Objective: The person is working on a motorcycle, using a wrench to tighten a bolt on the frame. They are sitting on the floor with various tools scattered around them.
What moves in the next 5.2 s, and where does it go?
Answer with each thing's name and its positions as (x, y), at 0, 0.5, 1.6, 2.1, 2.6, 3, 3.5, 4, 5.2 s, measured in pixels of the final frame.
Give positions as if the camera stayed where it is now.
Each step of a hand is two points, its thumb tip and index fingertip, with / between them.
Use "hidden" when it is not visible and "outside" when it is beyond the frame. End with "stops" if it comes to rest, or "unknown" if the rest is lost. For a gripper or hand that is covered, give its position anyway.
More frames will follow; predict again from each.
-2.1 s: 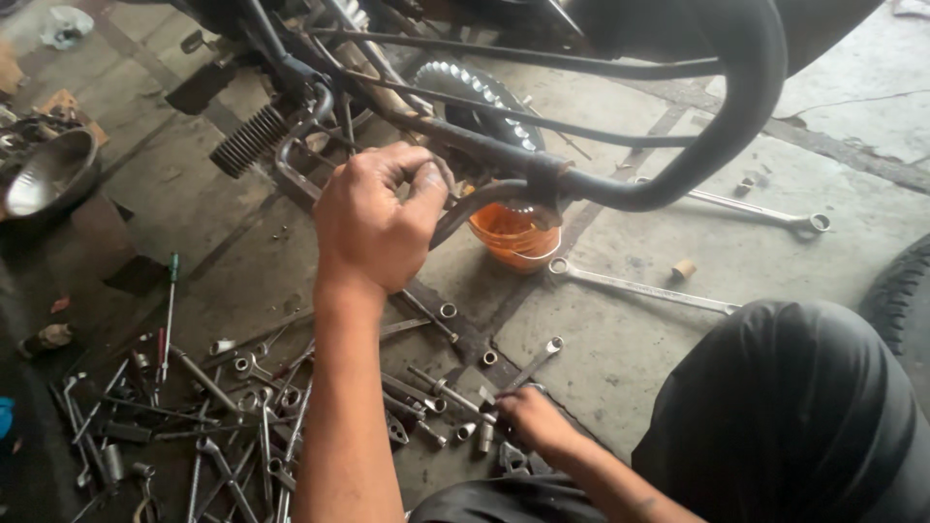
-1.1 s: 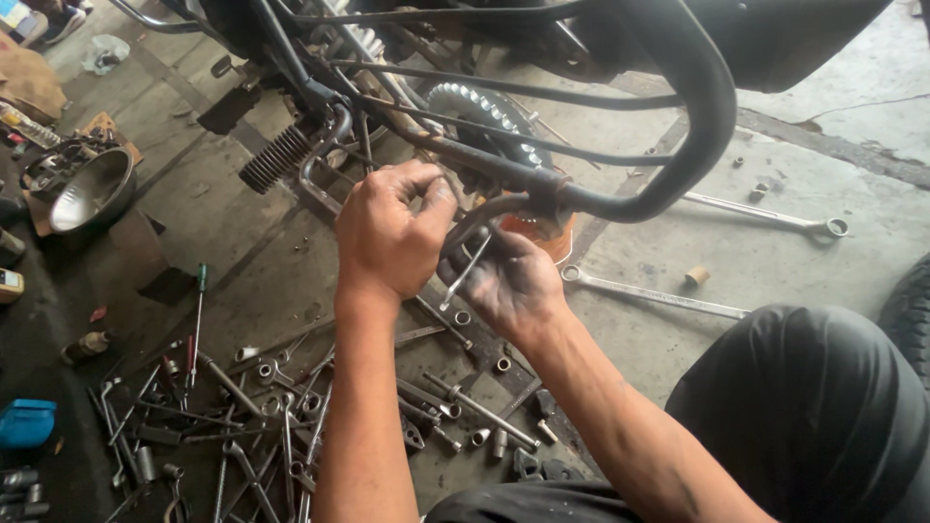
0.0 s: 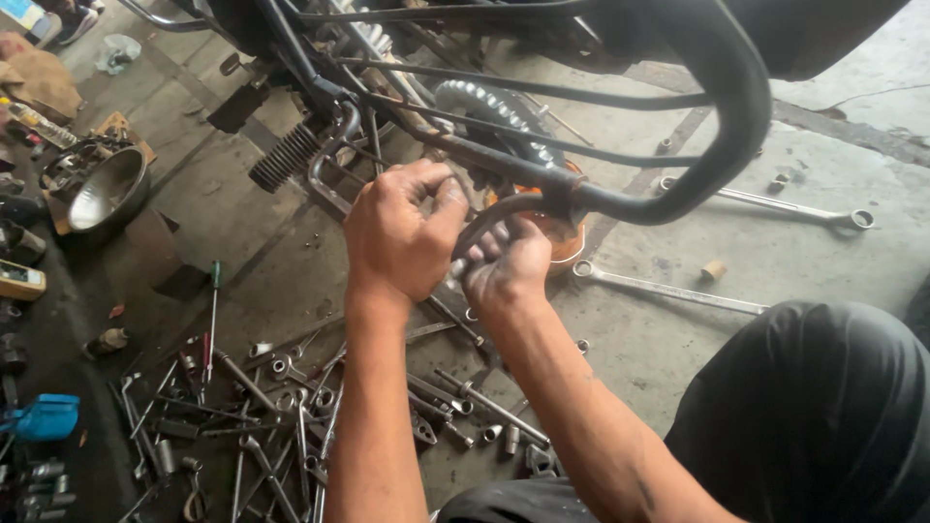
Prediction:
small silver wrench: (477, 250) (494, 289) (483, 273) (480, 282) (472, 259) (472, 260) (472, 261) (520, 267) hidden
right hand: (513, 208)/(510, 221) (505, 250)/(505, 258) (514, 222)/(499, 215) (509, 223)/(507, 234) (507, 207)/(506, 219) (534, 176)/(509, 182) (528, 210)/(504, 209) (524, 249)/(514, 267) (529, 189)/(507, 196)

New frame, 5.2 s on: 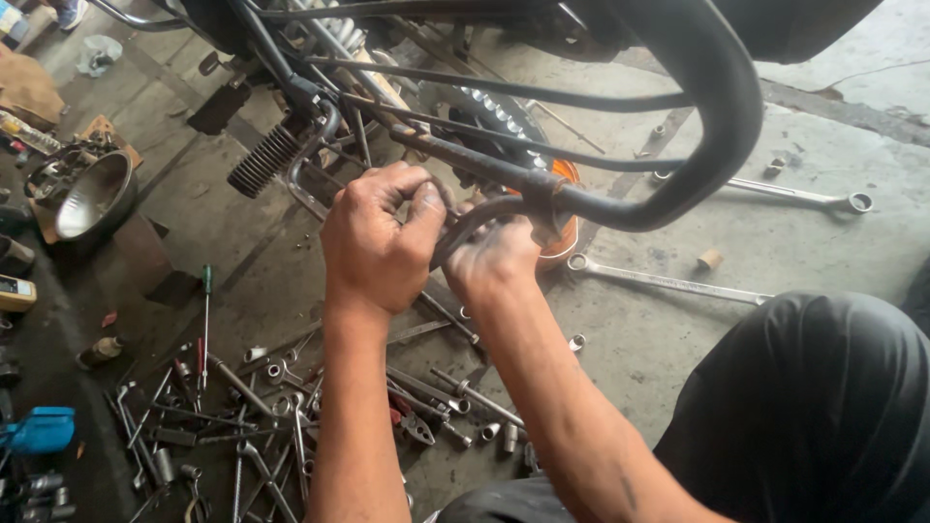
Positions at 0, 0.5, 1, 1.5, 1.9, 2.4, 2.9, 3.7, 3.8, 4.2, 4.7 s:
small silver wrench: hidden (461, 254) (477, 265) (491, 276) (503, 284) (464, 266) (457, 261) hidden hidden hidden (455, 260)
right hand: (519, 184)/(495, 192) (509, 203)/(480, 194) (510, 212)/(493, 229) (517, 209)/(503, 202) (512, 241)/(509, 265) (509, 194)/(499, 217) (514, 203)/(493, 202) (521, 196)/(482, 187) (531, 190)/(487, 187) (522, 186)/(497, 198) (526, 196)/(508, 220)

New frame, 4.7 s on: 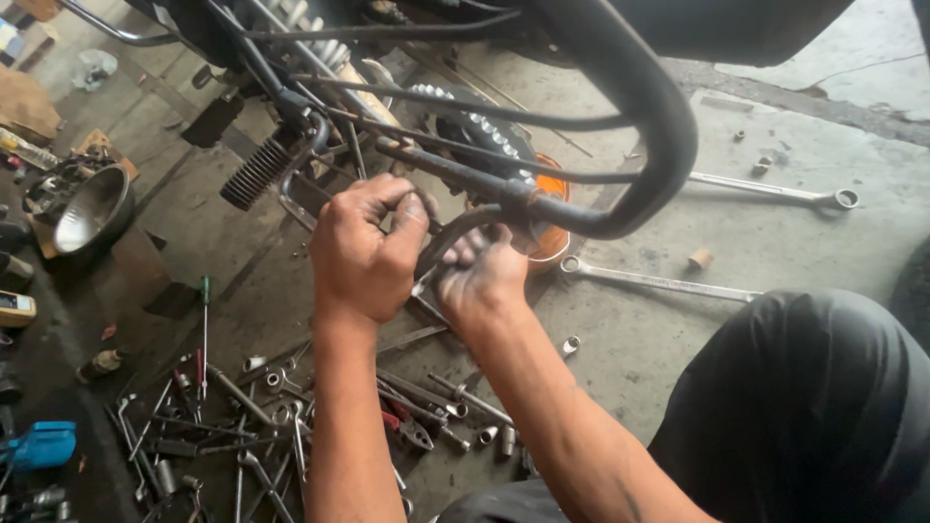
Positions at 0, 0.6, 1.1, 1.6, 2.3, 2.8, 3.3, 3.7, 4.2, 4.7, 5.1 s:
small silver wrench: (443, 266) (454, 253) (457, 269) (460, 288) (446, 270) (445, 280) (446, 274) (447, 270) (453, 280) (460, 293) (447, 276)
right hand: (512, 199)/(493, 224) (506, 194)/(484, 210) (499, 208)/(473, 210) (495, 211)/(483, 237) (506, 205)/(485, 222) (507, 214)/(486, 232) (497, 194)/(476, 203) (511, 211)/(481, 219) (513, 234)/(501, 242) (500, 220)/(487, 245) (501, 208)/(482, 224)

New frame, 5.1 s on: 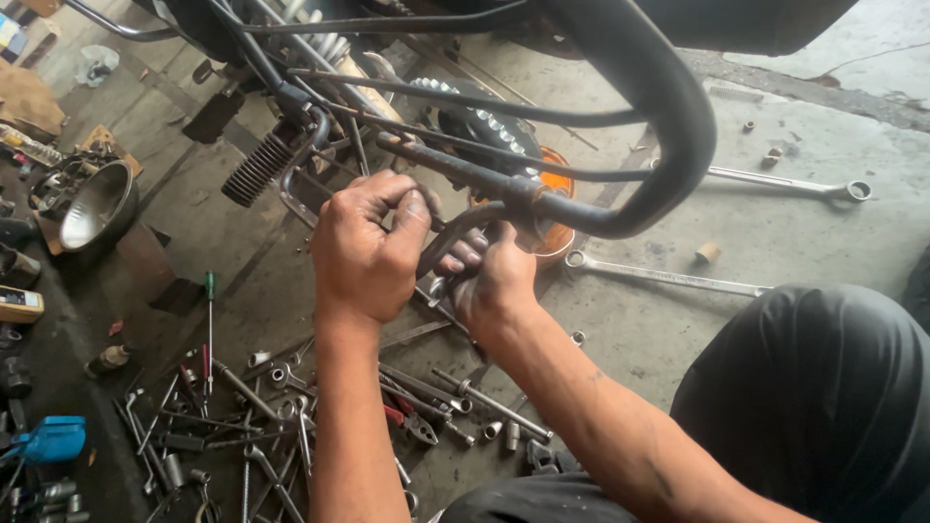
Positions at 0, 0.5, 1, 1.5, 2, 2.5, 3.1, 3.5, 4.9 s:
small silver wrench: (450, 273) (467, 270) (483, 267) (497, 264) (456, 278) (449, 269) hidden hidden hidden
right hand: (506, 204)/(487, 220) (517, 185)/(489, 198) (500, 210)/(483, 224) (508, 231)/(505, 260) (515, 194)/(493, 226) (502, 204)/(484, 221) (520, 185)/(490, 197) (498, 189)/(475, 185) (510, 417)/(513, 421)

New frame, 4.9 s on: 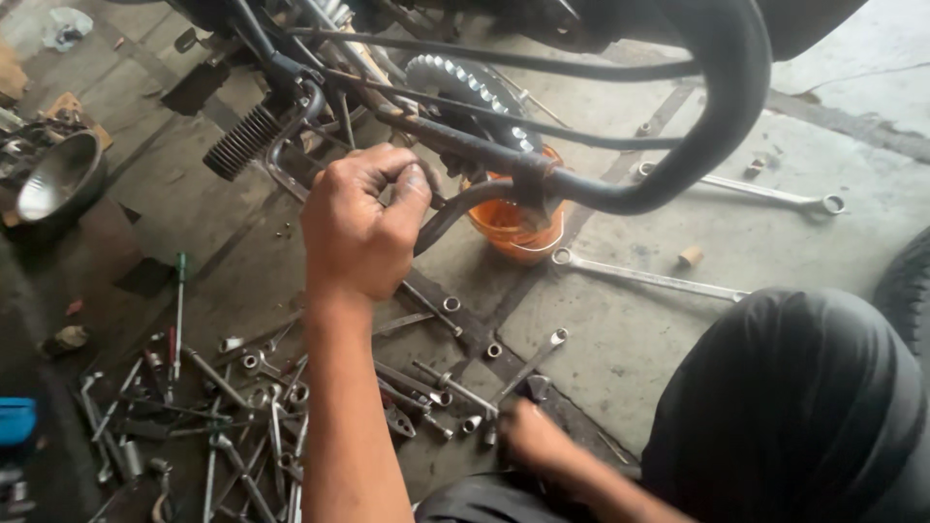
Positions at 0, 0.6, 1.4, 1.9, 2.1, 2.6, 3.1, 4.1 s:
small silver wrench: hidden (519, 280) (490, 239) (471, 211) (468, 207) (430, 206) hidden hidden
left hand: (421, 172)/(425, 175) (398, 177)/(413, 180) (395, 184)/(418, 186) (404, 185)/(422, 182) (390, 179)/(412, 172) (434, 205)/(427, 200) (466, 216)/(459, 222) (535, 239)/(530, 214)
right hand: (495, 413)/(497, 417) (508, 256)/(493, 268) (483, 222)/(448, 217) (490, 191)/(466, 184) (494, 188)/(477, 181) (477, 210)/(467, 207) (507, 230)/(477, 247) (503, 219)/(494, 208)

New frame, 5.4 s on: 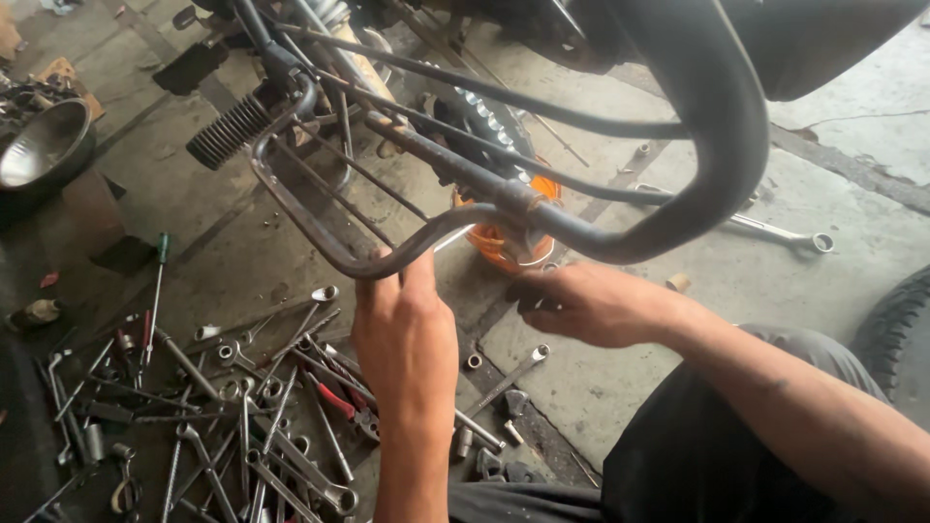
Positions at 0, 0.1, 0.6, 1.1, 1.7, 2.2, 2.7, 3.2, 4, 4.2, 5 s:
small silver wrench: (448, 241) (453, 237) hidden hidden hidden hidden (451, 233) (470, 243) (489, 254) (484, 251) (454, 234)
left hand: (416, 271)/(422, 235) (429, 267)/(433, 240) (444, 247)/(447, 234) (429, 257)/(431, 230) (447, 237)/(446, 244) (422, 261)/(429, 246) (438, 253)/(442, 228) (450, 232)/(451, 235) (491, 243)/(488, 228) (532, 214)/(518, 202) (428, 265)/(440, 239)
right hand: (531, 321)/(515, 303) (531, 309)/(509, 287) (539, 169)/(544, 117) (512, 161)/(511, 79) (510, 159)/(505, 77) (515, 157)/(501, 86) (517, 156)/(504, 88) (518, 154)/(502, 104) (517, 158)/(499, 109) (516, 160)/(506, 84) (524, 161)/(509, 110)

